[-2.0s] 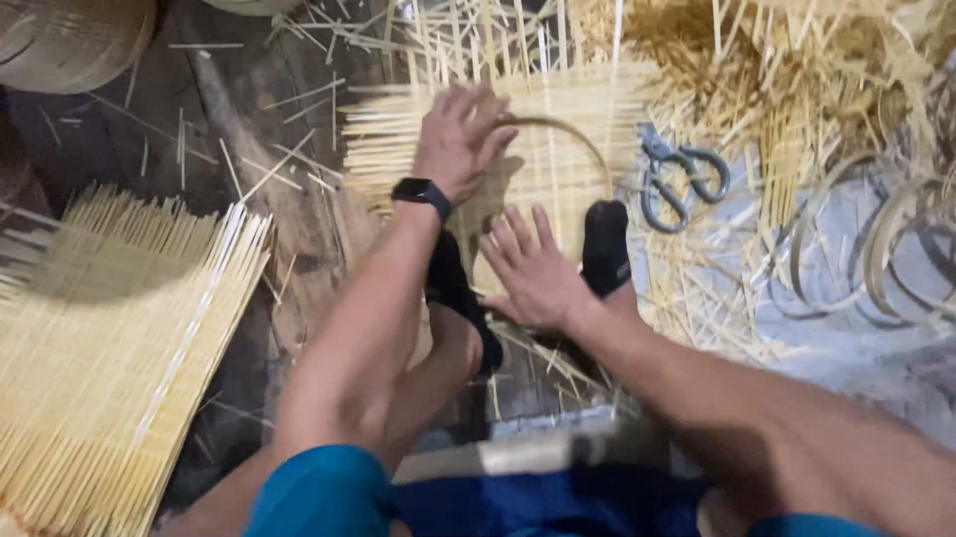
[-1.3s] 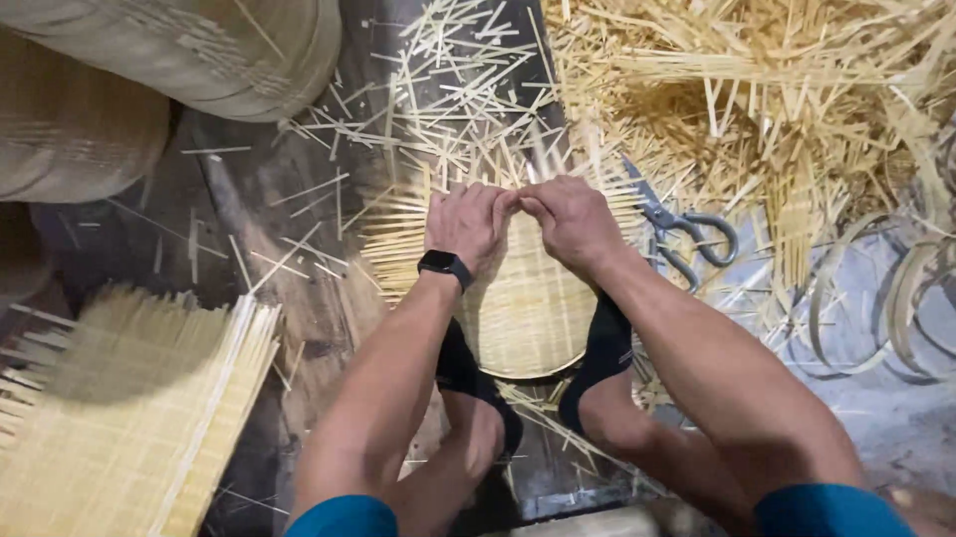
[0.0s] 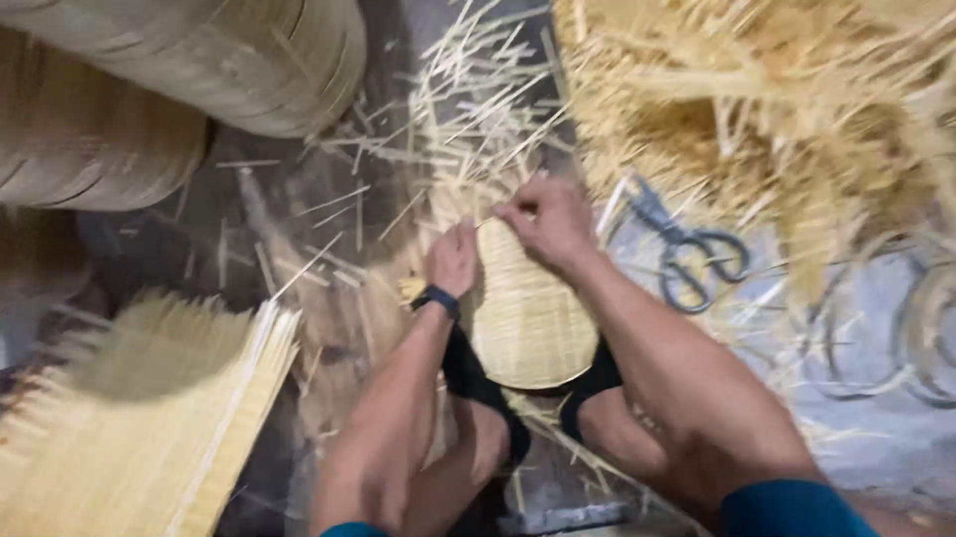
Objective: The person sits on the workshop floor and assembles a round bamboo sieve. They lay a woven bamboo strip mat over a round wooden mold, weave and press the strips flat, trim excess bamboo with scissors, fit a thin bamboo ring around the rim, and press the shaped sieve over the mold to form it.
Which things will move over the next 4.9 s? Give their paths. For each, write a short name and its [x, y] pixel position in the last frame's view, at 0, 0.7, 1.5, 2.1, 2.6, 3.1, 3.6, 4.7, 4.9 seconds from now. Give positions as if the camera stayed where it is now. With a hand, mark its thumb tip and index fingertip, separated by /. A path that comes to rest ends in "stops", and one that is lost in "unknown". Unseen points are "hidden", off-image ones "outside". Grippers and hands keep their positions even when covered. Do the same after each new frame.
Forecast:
grey-handled scissors: [680, 243] [680, 243] [712, 284] [645, 265] [629, 246] [637, 249] stops
round wooden mold: hidden [562, 265] [538, 270] [540, 279] [546, 286] [542, 298] [537, 290] [543, 298] [534, 297]
woven bamboo sieve mat: [526, 298] [533, 248] [527, 269] [538, 271] [538, 279] [534, 294] stops
left hand: [465, 213]/[468, 227] [543, 321]/[536, 313] [588, 325]/[558, 267] [570, 304]/[511, 248] [555, 307]/[532, 238] [537, 326]/[553, 244] [579, 311]/[514, 283] [565, 341]/[546, 249] [566, 301]/[484, 262]
right hand: [498, 201]/[517, 205] [738, 283]/[747, 267] [691, 304]/[705, 302] [650, 290]/[676, 265] [644, 264]/[674, 251] [651, 262]/[672, 242] [653, 271]/[675, 244] [654, 266]/[660, 254] [655, 264]/[667, 249]

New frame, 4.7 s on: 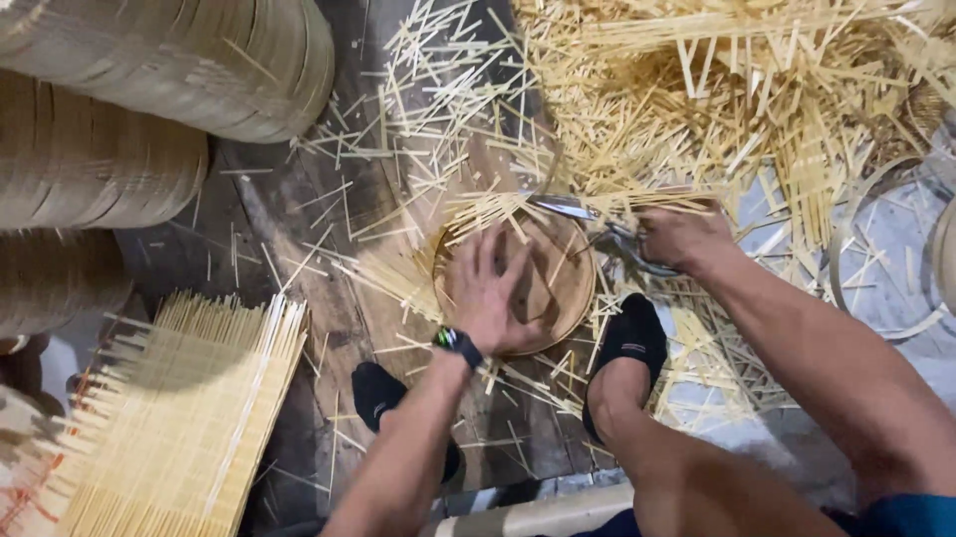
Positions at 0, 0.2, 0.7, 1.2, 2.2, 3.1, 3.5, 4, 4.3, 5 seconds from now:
grey-handled scissors: [609, 227] [615, 225] [610, 220] [619, 224] [603, 223] [634, 201] [723, 150] stops
round wooden mold: [515, 279] [509, 278] [514, 275] [516, 277] [517, 280] [513, 286] [527, 288] [535, 287] [527, 300] [532, 264]
woven bamboo sieve mat: [511, 276] [506, 276] [513, 273] [516, 277] [517, 280] [513, 286] [527, 288] [535, 287] [527, 300] [532, 265]
left hand: [544, 320]/[510, 230] [543, 281]/[456, 249] [543, 297]/[481, 234] [535, 320]/[499, 235] [561, 312]/[529, 250] [523, 347]/[548, 286] [529, 214]/[523, 202] [549, 200]/[530, 200] [452, 280]/[444, 290] [505, 325]/[511, 319]
right hand: [638, 237]/[645, 224] [637, 235]/[650, 218] [641, 239]/[651, 208] [635, 248]/[638, 216] [615, 230]/[616, 214] [644, 210]/[659, 200] [673, 232]/[693, 212] [603, 268]/[613, 271] [601, 299]/[615, 309] [592, 309]/[588, 312]

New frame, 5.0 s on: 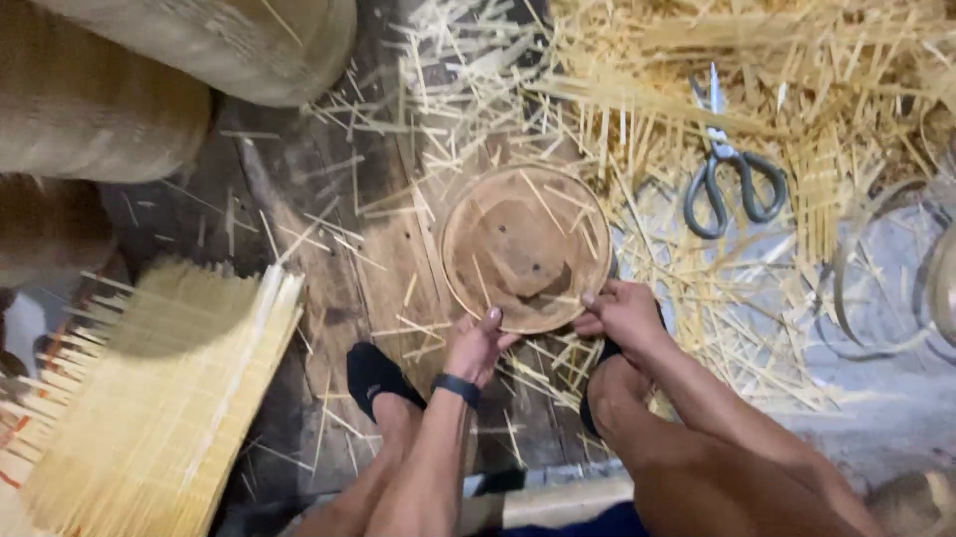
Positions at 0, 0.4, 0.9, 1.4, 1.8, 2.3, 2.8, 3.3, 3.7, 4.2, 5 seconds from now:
round wooden mold: [526, 249] [502, 234] [577, 236] [555, 255] [609, 254] [560, 293] [530, 234] [525, 232] [527, 232] [523, 222] [516, 227]
woven bamboo sieve mat: [526, 249] [497, 235] [502, 216] [434, 238] [509, 244] [513, 204] outside outside outside hidden hidden
woven bamboo mat: [157, 395] [157, 395] [157, 395] [157, 395] [157, 395] [157, 395] [157, 395] [157, 395] [157, 395] [132, 394] [12, 388]
left hand: [494, 308]/[500, 303] [456, 289]/[458, 292] [455, 235]/[452, 207] [319, 199]/[343, 204] [426, 184]/[426, 183] [495, 305]/[517, 273] outside outside [173, 127]/[65, 58] [262, 380]/[225, 359] [120, 332]/[118, 306]
right hand: [582, 296]/[578, 300] [574, 277]/[595, 241] [623, 249]/[589, 227] [623, 262]/[573, 263] [627, 284]/[604, 271] [612, 282]/[603, 266] [616, 271]/[599, 265] [613, 268]/[596, 270] [615, 269]/[597, 267] [607, 265]/[592, 274] [608, 265]/[591, 267]

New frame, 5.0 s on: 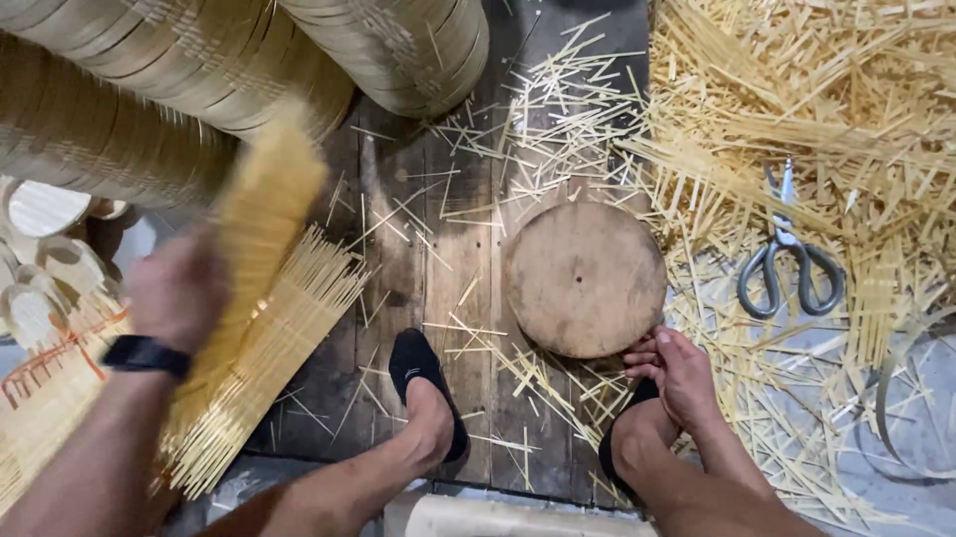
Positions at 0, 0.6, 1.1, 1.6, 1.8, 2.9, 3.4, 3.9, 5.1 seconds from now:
round wooden mold: [584, 279] [582, 272] [594, 263] [578, 250] [579, 250] [584, 266] hidden hidden hidden
woven bamboo mat: [246, 261] [108, 409] [186, 378] [166, 379] [189, 351] [428, 317] [592, 294] [595, 273] [603, 265]
left hand: [254, 262]/[258, 241] [109, 479]/[103, 447] [191, 424]/[146, 454] [201, 426]/[156, 480] [195, 432]/[179, 468] unknown
right hand: [664, 335]/[645, 334] [654, 323]/[636, 327] [657, 317]/[643, 320] [648, 309]/[634, 315] [651, 311]/[636, 314] [667, 324]/[647, 320] [706, 312]/[689, 309] [695, 308]/[690, 305] [844, 446]/[873, 444]

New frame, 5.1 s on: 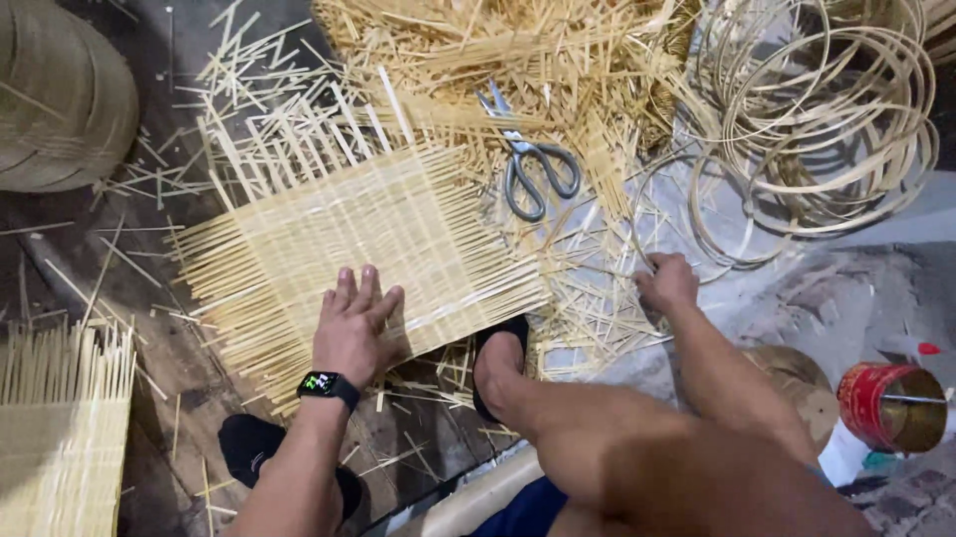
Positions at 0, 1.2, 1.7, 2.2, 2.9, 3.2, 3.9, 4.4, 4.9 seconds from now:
woven bamboo mat: [358, 254] [319, 319] [319, 319] [319, 319] [319, 319] [319, 319] [319, 319] [323, 282] [331, 303]
thin bamboo ring: [690, 216] [323, 319] [296, 292] [320, 297] [359, 295] [363, 291] [369, 308] [364, 283] [363, 298]
left hand: [398, 345]/[399, 287] [138, 292]/[188, 314] [150, 317]/[180, 348] [197, 325]/[207, 327] [275, 326]/[265, 326] [280, 330]/[272, 331] [285, 335]/[277, 333] [304, 218]/[309, 214] [314, 213]/[319, 225]
right hand: [636, 269]/[652, 255] [388, 182]/[393, 238] [398, 195]/[399, 246] [405, 232]/[408, 224] [430, 249]/[437, 238] [434, 250]/[443, 239] [436, 257]/[447, 244] [362, 381]/[332, 335] [327, 219]/[327, 213]

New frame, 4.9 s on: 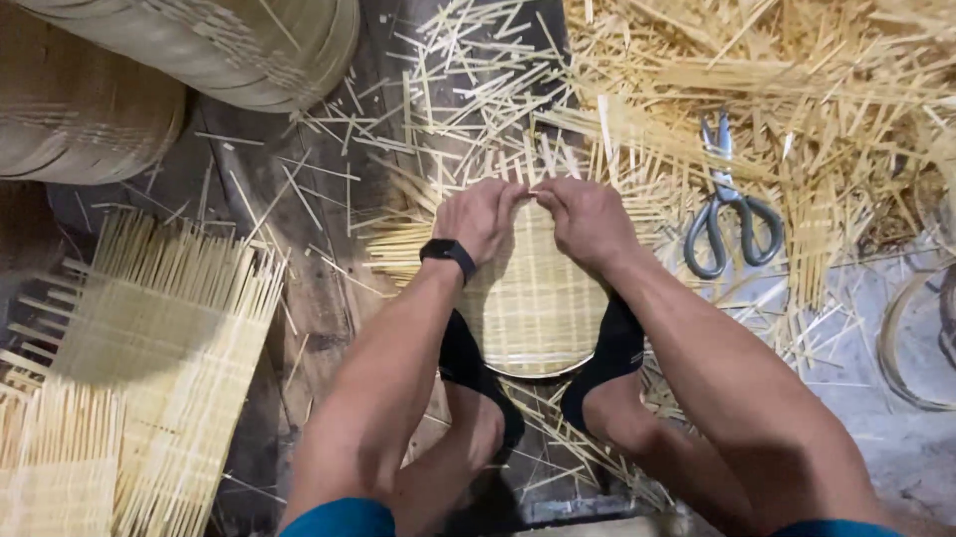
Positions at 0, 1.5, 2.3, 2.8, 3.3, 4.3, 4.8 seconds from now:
grey-handled scissors: [727, 203] [727, 203] [727, 203] [717, 281] [697, 293] [627, 245] [617, 244]
round wooden mold: hidden hidden [553, 311] [538, 290] [537, 295] [526, 296] [523, 293]
woven bamboo mat: [530, 283] [518, 277] [555, 315] [538, 298] [549, 293] [538, 294] [535, 294]
left hand: [522, 187]/[513, 197] [452, 196]/[448, 213] [532, 392]/[541, 387] [591, 301]/[505, 260] [556, 349]/[570, 264] [532, 325]/[519, 253] [523, 321]/[530, 256]
right hand: [539, 198]/[538, 192] [521, 184]/[527, 176] [696, 260]/[723, 239] [688, 311]/[700, 307] [670, 306]/[690, 283] [622, 260]/[655, 242] [650, 264]/[651, 244]

